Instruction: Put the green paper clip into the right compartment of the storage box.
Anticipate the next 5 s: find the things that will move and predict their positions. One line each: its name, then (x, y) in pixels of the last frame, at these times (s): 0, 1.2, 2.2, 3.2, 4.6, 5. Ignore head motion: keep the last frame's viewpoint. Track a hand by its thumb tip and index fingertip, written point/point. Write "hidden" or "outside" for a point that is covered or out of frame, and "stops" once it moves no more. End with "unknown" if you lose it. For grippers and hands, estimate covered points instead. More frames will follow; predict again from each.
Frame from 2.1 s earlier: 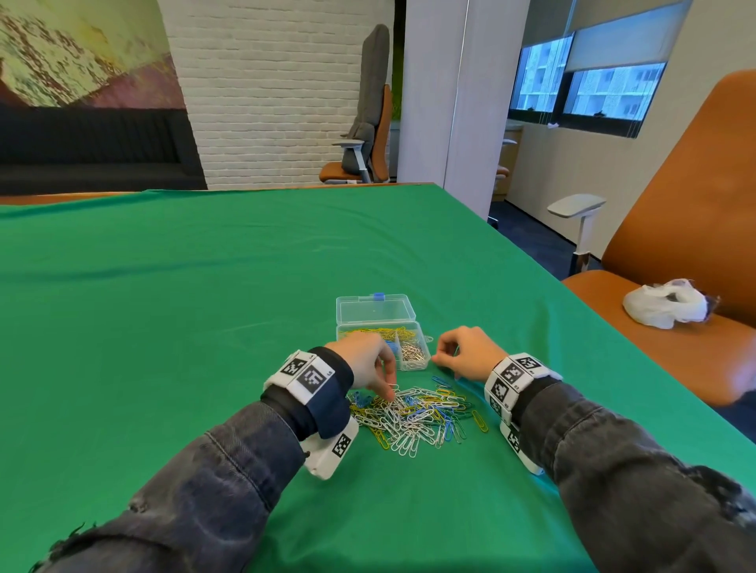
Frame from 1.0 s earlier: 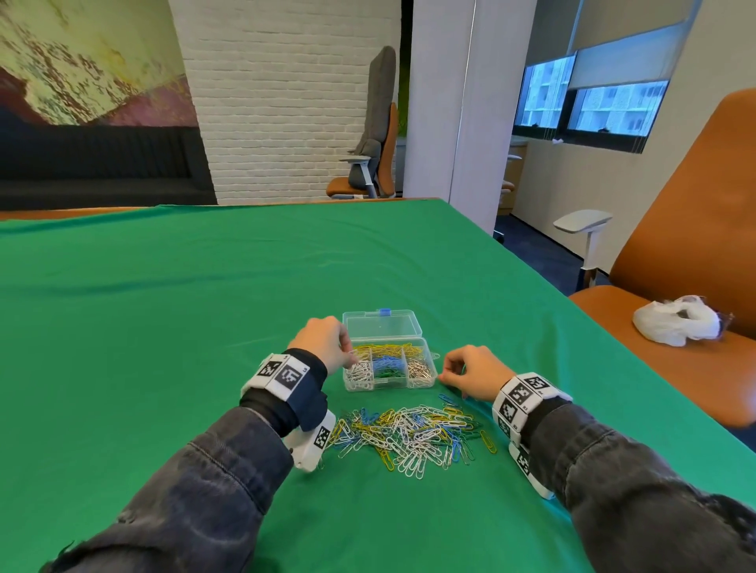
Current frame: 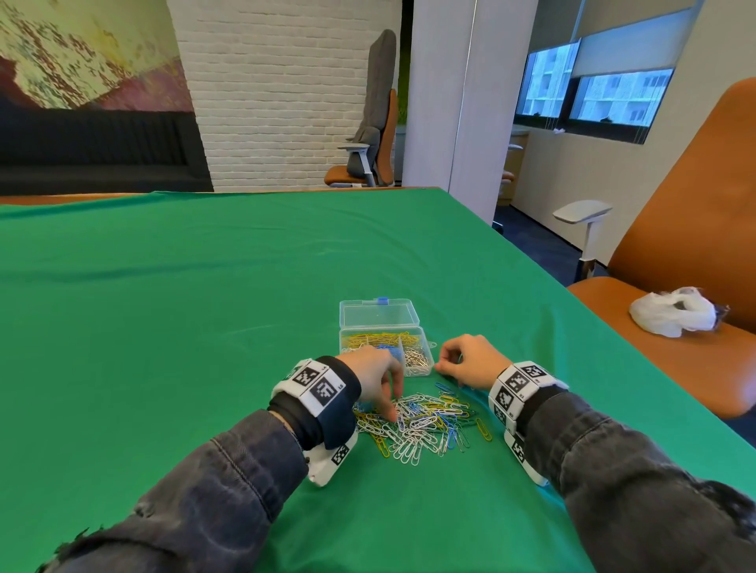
white paper clip: hidden (399, 391) (416, 388) hidden hidden hidden
white paper clip: hidden hidden hidden hidden (405, 377) (395, 355)
left hand: (400, 419)/(398, 399) (404, 378)/(398, 375) (415, 390)/(410, 389) (388, 333)/(370, 327) (397, 376)/(398, 373) (391, 355)/(389, 352)
right hand: (435, 361)/(445, 370) (435, 363)/(445, 371) (434, 362)/(444, 371) (434, 362)/(445, 370) (434, 352)/(441, 360) (395, 352)/(403, 357)

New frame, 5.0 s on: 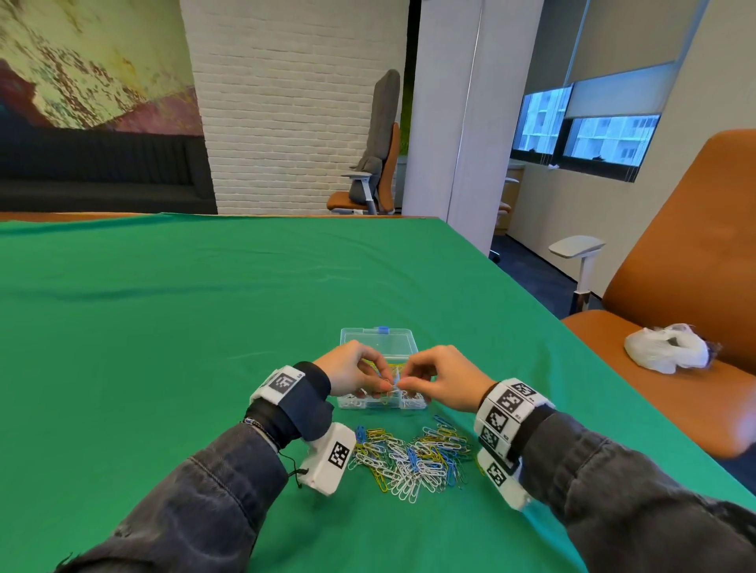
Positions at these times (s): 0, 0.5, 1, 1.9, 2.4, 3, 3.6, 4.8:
white paper clip: (395, 386) (348, 360) (357, 358) hidden hidden hidden hidden hidden
left hand: (391, 386)/(389, 383) (346, 350)/(337, 352) (353, 355)/(347, 354) (329, 393)/(320, 384) (340, 456)/(333, 439) (370, 419)/(366, 410) (372, 398)/(364, 402) (370, 388)/(364, 399)
right hand: (395, 383)/(403, 389) (359, 367)/(357, 368) (367, 359)/(370, 366) (389, 370)/(391, 370) (370, 438)/(370, 430) (378, 414)/(380, 412) (388, 410)/(388, 413) (418, 365)/(420, 378)

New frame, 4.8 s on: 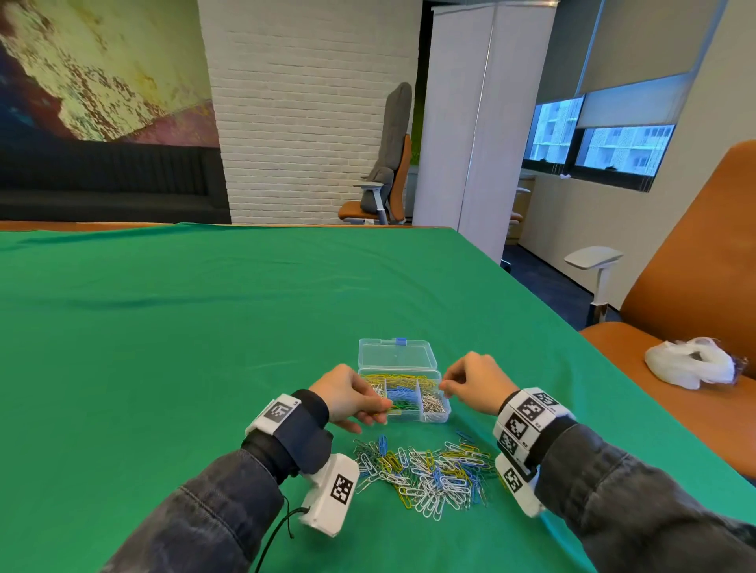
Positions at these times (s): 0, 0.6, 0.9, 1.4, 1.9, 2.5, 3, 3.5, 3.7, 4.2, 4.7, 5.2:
yellow paper clip: hidden hidden hidden hidden hidden (398, 436) (403, 416) (405, 415) (405, 413) (412, 412) (458, 409) (454, 407)
left hand: (392, 401)/(386, 412) (399, 395)/(389, 410) (392, 378)/(391, 392) (376, 397)/(370, 398) (385, 471)/(391, 451) (397, 446)/(395, 433) (403, 402)/(401, 419) (398, 395)/(397, 408) (398, 408)/(395, 413) (407, 400)/(401, 401) (427, 386)/(424, 386) (405, 361)/(401, 363)
right hand: (439, 378)/(441, 391) (390, 410)/(388, 395) (394, 389)/(393, 385) (419, 367)/(422, 367) (412, 454)/(414, 448) (399, 445)/(404, 446) (403, 422)/(407, 425) (411, 420)/(412, 419) (412, 418)/(414, 420) (417, 415)/(421, 421) (460, 411)/(465, 417) (456, 405)/(461, 414)

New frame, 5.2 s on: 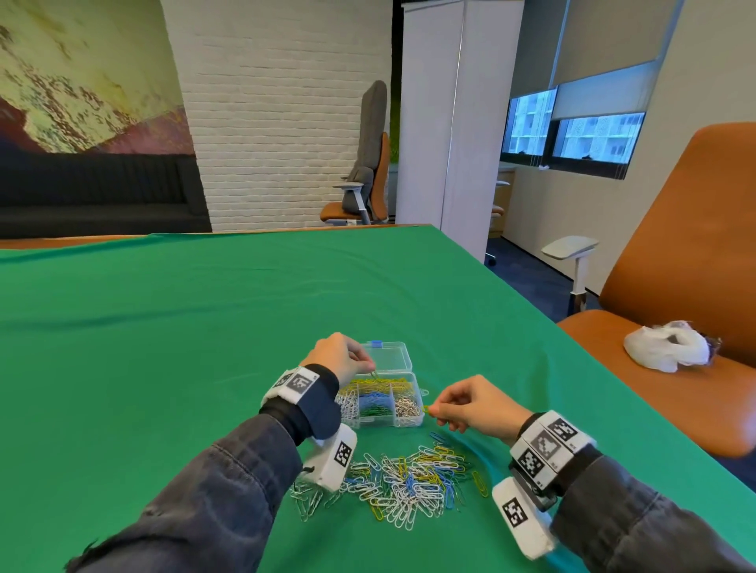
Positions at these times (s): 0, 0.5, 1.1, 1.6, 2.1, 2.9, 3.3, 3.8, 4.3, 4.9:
green paper clip: (373, 376) (358, 370) hidden hidden hidden hidden hidden hidden hidden hidden
left hand: (376, 365)/(371, 368) (359, 365)/(351, 369) (350, 367)/(343, 369) (346, 385)/(340, 390) (388, 464)/(382, 450) (407, 445)/(401, 435) (398, 429)/(394, 425) (375, 419)/(370, 421) (356, 425)/(354, 421) (345, 399)/(344, 387)
right hand: (427, 408)/(433, 417) (414, 406)/(421, 414) (385, 367)/(388, 369) (403, 370)/(402, 369) (441, 453)/(441, 444) (435, 437)/(437, 433) (428, 454)/(424, 445) (414, 450)/(418, 449) (408, 413)/(405, 405) (372, 373)/(368, 363)

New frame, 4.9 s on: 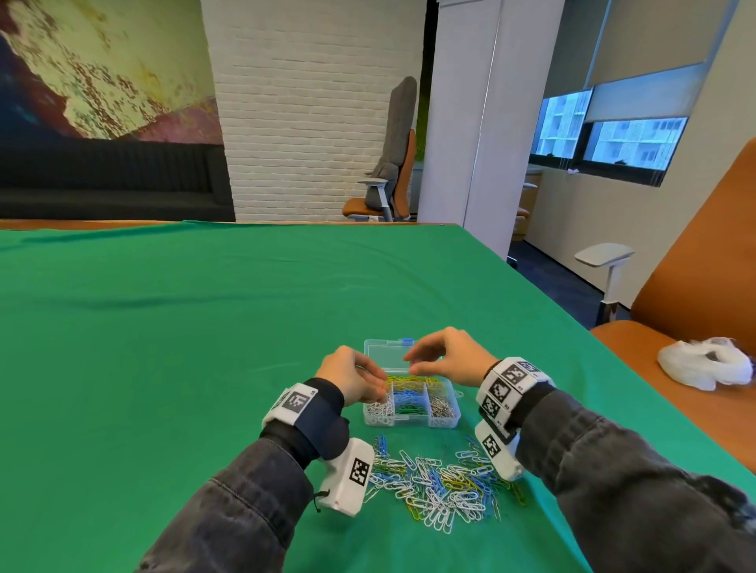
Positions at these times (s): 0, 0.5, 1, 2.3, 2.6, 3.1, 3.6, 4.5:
left hand: (383, 396)/(382, 384) (393, 387)/(391, 364) (390, 355)/(397, 351) (414, 452)/(411, 445) (402, 463)/(397, 449) (405, 471)/(402, 459) (425, 441)/(420, 439) (399, 437)/(391, 425)
right hand: (410, 372)/(406, 362) (397, 385)/(399, 377) (428, 367)/(431, 366) (442, 425)/(454, 432) (420, 475)/(411, 456) (430, 462)/(435, 459) (432, 436)/(433, 432) (428, 468)/(430, 459)

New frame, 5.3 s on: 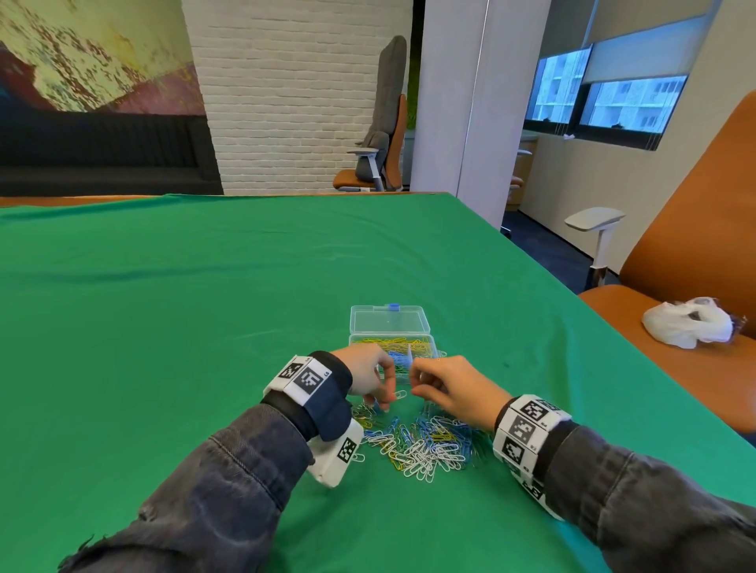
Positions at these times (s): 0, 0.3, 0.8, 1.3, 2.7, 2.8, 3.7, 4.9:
white paper clip: hidden hidden hidden hidden hidden hidden (406, 399) (364, 360)
left hand: (394, 398)/(391, 393) (396, 403)/(394, 391) (393, 400)/(390, 393) (400, 393)/(399, 381) (435, 480)/(414, 439) (430, 470)/(418, 440) (411, 407)/(399, 402) (364, 357)/(356, 355)
right hand: (412, 390)/(414, 391) (423, 384)/(405, 383) (414, 402)/(423, 396) (415, 386)/(408, 386) (426, 368)/(425, 368) (426, 369)/(425, 369) (420, 376)/(427, 381) (422, 383)/(428, 390)

